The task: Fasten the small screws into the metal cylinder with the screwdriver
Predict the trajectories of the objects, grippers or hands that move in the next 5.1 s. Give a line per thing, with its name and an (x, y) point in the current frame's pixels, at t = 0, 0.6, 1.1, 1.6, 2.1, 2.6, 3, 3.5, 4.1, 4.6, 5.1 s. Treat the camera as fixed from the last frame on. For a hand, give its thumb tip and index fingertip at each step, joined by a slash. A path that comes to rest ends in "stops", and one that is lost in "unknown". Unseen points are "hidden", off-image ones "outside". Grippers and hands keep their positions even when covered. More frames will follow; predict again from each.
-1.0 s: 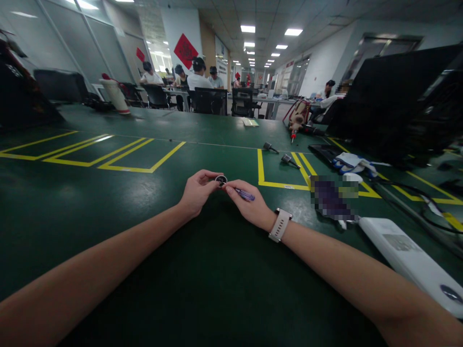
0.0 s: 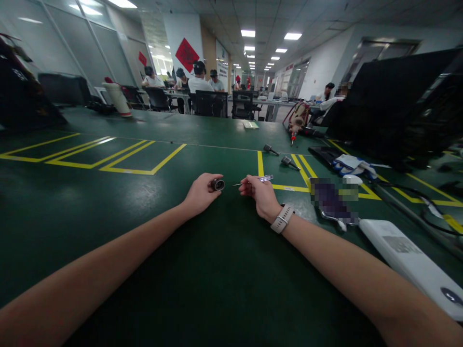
metal cylinder: (218, 184) (217, 184) (218, 184) (218, 184) (219, 184) (218, 186) (218, 186) (214, 182) (215, 185) (214, 190) (224, 213)
purple-handled screwdriver: (255, 181) (244, 193) (241, 193) (240, 194) (240, 194) (238, 197) (238, 198) (245, 191) (246, 190) (247, 185) (265, 215)
left hand: (220, 193)/(224, 178) (222, 190)/(223, 179) (220, 191)/(223, 179) (224, 193)/(222, 178) (221, 186)/(219, 177) (217, 185)/(221, 179) (216, 185)/(220, 179) (218, 191)/(220, 173) (222, 190)/(215, 182) (228, 194)/(219, 194) (236, 217)/(230, 211)
right hand: (246, 175)/(243, 183) (230, 194)/(228, 194) (229, 193)/(224, 195) (229, 192)/(223, 192) (227, 192)/(221, 192) (225, 196)/(217, 194) (225, 196)/(216, 194) (233, 188)/(228, 191) (234, 187)/(230, 189) (235, 184)/(237, 185) (256, 206)/(253, 215)

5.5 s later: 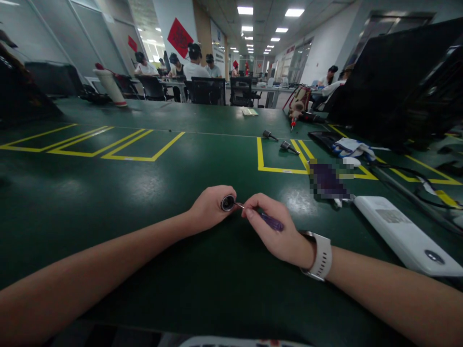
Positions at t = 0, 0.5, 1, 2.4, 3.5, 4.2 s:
purple-handled screwdriver: (262, 216) (266, 208) (262, 204) stops
right hand: (247, 212)/(243, 219) (251, 204)/(247, 210) (254, 199)/(252, 205) (255, 201)/(251, 207) (255, 198)/(252, 201) (256, 200)/(254, 204)

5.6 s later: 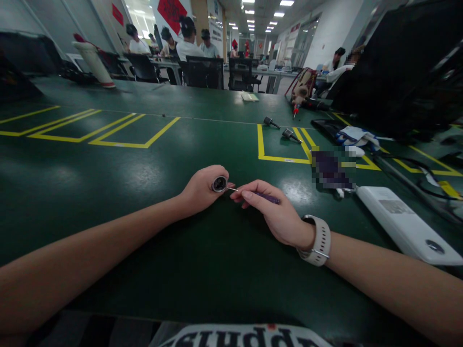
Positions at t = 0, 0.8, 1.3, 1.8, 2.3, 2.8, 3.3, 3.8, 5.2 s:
purple-handled screwdriver: (257, 195) (255, 191) (256, 192) (257, 190) (261, 190) (261, 195) (250, 203) (255, 192) (257, 193)
right hand: (245, 194)/(238, 195) (246, 190)/(240, 192) (247, 190)/(242, 191) (251, 188)/(246, 190) (254, 187)/(250, 193) (249, 193)/(244, 198) (238, 204)/(230, 204) (244, 193)/(236, 195) (246, 190)/(240, 193)

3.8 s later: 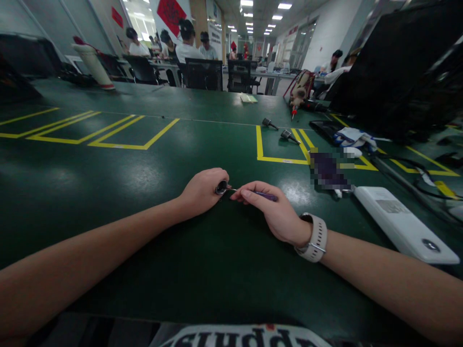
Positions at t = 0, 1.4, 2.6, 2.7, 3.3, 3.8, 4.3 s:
right hand: (243, 193)/(235, 196) (246, 190)/(240, 194) (244, 191)/(239, 194) (245, 191)/(238, 193) (241, 196)/(234, 195) (247, 187)/(242, 189) (250, 189)/(247, 194)

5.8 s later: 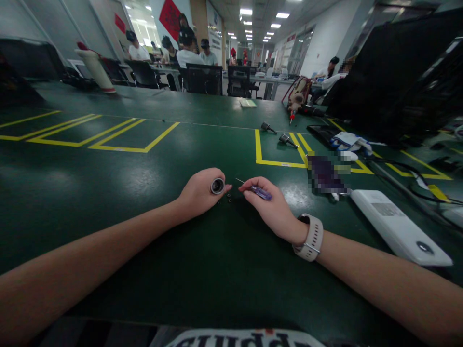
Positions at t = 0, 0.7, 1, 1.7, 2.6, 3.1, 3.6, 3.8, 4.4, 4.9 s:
metal cylinder: (217, 186) (205, 172) (208, 176) (218, 177) (222, 184) stops
purple-handled screwdriver: (255, 190) (244, 216) (261, 182) (267, 178) (260, 194) (255, 209) (254, 210) (254, 210) (252, 209) (253, 204)
left hand: (230, 186)/(221, 188) (226, 177)/(212, 174) (227, 190)/(222, 176) (219, 184)/(224, 167) (227, 188)/(231, 176) (228, 187)/(232, 180) (227, 188)/(233, 180) stops
right hand: (245, 192)/(242, 189) (243, 215)/(234, 220) (249, 183)/(245, 184) (256, 173)/(259, 190) (247, 195)/(239, 196) (237, 212)/(233, 210) (237, 214)/(233, 212) (238, 212)/(232, 212) (237, 213)/(233, 211) (239, 206)/(233, 205)

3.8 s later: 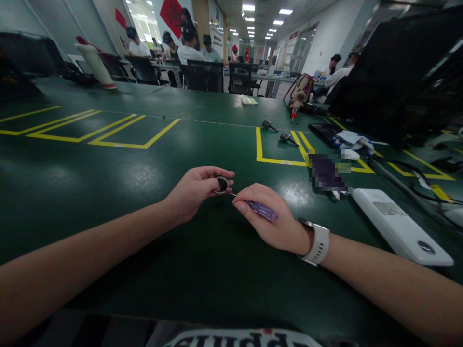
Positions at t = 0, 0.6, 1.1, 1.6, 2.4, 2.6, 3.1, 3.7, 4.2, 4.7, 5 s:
metal cylinder: (221, 184) (222, 185) (223, 183) (224, 181) (222, 179) (220, 177) (220, 173) (225, 168) (222, 163) stops
purple-handled screwdriver: (255, 206) (252, 206) (253, 201) (254, 200) (249, 195) (274, 177) (271, 176) (270, 176) (275, 172) (268, 182) (261, 203)
small black ring: (245, 198) (245, 198) (245, 198) (245, 198) (245, 198) (245, 198) (241, 196) (237, 193) stops
left hand: (228, 184)/(234, 176) (228, 186)/(235, 177) (230, 184)/(236, 174) (232, 181)/(236, 172) (228, 178)/(233, 170) (226, 175)/(232, 168) (226, 174)/(230, 165) (229, 171)/(227, 160) (225, 169)/(225, 156) stops
right hand: (238, 209)/(232, 209) (237, 209)/(233, 208) (239, 202)/(234, 201) (239, 202)/(232, 200) (237, 196)/(228, 194) (257, 171)/(257, 186) (255, 169)/(255, 186) (255, 168)/(253, 183) (257, 165)/(262, 182) (248, 173)/(254, 193) (241, 194)/(248, 207)

